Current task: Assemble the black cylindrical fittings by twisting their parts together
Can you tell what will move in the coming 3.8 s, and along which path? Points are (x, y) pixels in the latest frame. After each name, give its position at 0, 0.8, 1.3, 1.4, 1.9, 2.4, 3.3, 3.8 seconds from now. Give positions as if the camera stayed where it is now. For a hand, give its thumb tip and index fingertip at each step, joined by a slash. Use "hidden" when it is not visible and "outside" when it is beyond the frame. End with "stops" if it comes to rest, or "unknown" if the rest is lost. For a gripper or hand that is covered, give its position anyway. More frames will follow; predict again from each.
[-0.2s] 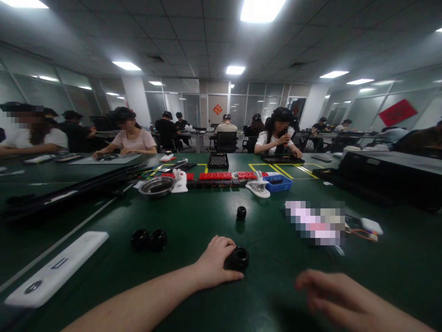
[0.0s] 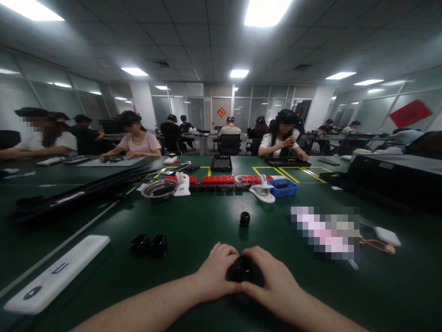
right hand: (247, 283)/(243, 259) (244, 273)/(237, 252) (249, 273)/(243, 248) (251, 276)/(242, 246) (249, 272)/(243, 244) (249, 272)/(247, 243) (249, 272)/(246, 241) (252, 269)/(246, 241)

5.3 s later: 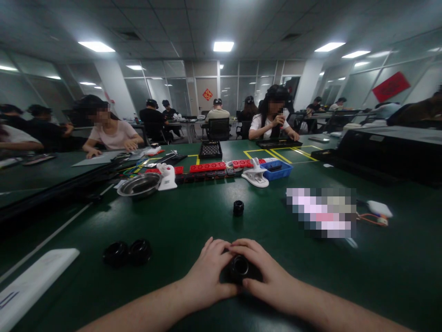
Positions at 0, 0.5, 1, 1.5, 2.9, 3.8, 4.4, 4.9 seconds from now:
right hand: (245, 285)/(231, 254) (246, 283)/(231, 250) (247, 283)/(232, 250) (245, 281)/(232, 252) (240, 282)/(239, 253) (242, 286)/(237, 248) stops

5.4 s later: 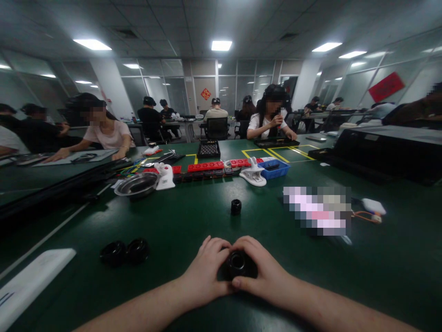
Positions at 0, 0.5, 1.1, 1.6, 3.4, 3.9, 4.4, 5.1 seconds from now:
black cylindrical fitting: (237, 265) (224, 273) (106, 298) (94, 288) stops
black cylindrical fitting: (236, 207) (236, 207) (236, 207) (236, 207) (236, 207) (236, 207) (241, 217) (240, 250)
small black fitting part: hidden (250, 240) (245, 254) (246, 253) hidden hidden hidden hidden
left hand: (238, 287)/(239, 258) (230, 293)/(226, 270) (117, 306)/(93, 329) (85, 312)/(64, 292) (101, 291)/(79, 266) (216, 302)/(217, 257) (244, 257)/(241, 247) (243, 266)/(238, 254)
right hand: (236, 284)/(231, 251) (246, 248)/(249, 232) (243, 267)/(239, 243) (245, 261)/(240, 240) (243, 298)/(235, 280) (246, 227)/(246, 209) (239, 225)/(235, 211) (244, 262)/(235, 242)

